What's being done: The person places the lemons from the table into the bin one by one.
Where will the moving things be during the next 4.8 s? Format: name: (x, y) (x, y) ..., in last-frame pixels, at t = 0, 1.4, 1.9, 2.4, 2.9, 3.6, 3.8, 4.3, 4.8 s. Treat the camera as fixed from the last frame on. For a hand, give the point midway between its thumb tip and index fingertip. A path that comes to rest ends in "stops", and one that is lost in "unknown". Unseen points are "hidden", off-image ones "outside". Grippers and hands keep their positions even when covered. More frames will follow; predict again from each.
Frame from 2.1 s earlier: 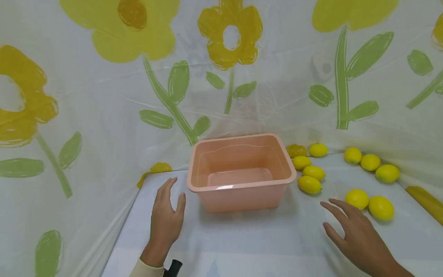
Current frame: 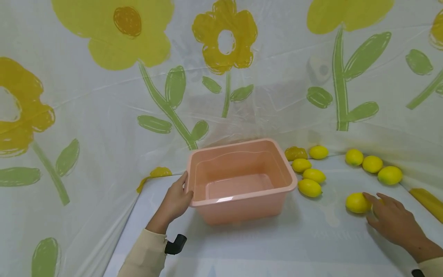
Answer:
pink plastic bin: (241, 182) (246, 188) stops
yellow lemon: hidden (392, 206) (365, 182) (322, 177) (295, 166) (272, 167) (269, 168) (260, 171) (257, 175)
left hand: (188, 180) (198, 167) (199, 169) (199, 170) (202, 171) (203, 170) (204, 170) (204, 172) (205, 174)
right hand: (368, 208) (386, 207) (357, 185) (317, 179) (290, 169) (268, 170) (263, 171) (253, 172) (249, 179)

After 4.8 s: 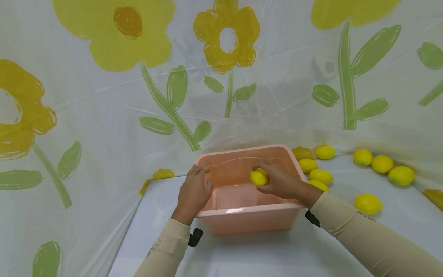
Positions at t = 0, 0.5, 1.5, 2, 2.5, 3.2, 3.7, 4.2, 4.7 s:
yellow lemon: (260, 177) (263, 186) hidden hidden hidden (243, 191) stops
right hand: (253, 181) (256, 193) unknown

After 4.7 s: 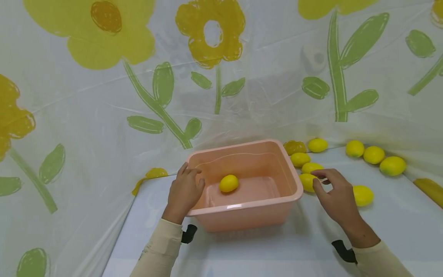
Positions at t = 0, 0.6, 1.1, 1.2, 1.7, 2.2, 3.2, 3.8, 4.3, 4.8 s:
yellow lemon: (309, 183) (309, 183) (309, 183) (309, 183) (309, 183) (308, 184) (310, 189) (314, 190) (327, 180) (321, 170)
right hand: (313, 177) (306, 184) (305, 187) (305, 187) (303, 185) (302, 186) (305, 189) (312, 190) (323, 178) (317, 168)

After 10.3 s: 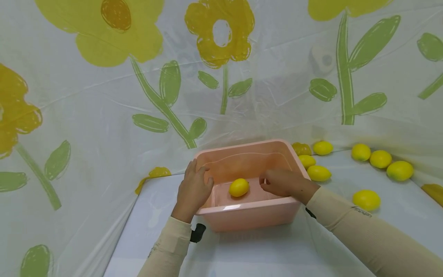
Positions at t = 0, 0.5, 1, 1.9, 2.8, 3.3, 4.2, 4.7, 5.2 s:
yellow lemon: (366, 201) (366, 201) (366, 201) (366, 201) (366, 201) (363, 200) (360, 202) (356, 202) (349, 202)
right hand: (260, 189) (271, 161) (302, 169) (346, 188) (357, 207) (361, 203) (358, 205) (351, 205) (342, 204)

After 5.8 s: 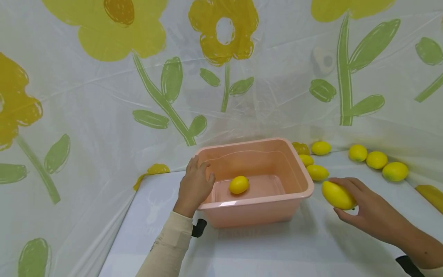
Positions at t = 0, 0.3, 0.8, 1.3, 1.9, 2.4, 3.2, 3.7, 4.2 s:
yellow lemon: (339, 195) (336, 192) (321, 179) (288, 168) (268, 167) (260, 170) (266, 179) (271, 185) hidden
right hand: (329, 196) (329, 194) (316, 183) (283, 170) (262, 169) (254, 174) (262, 184) (269, 189) unknown

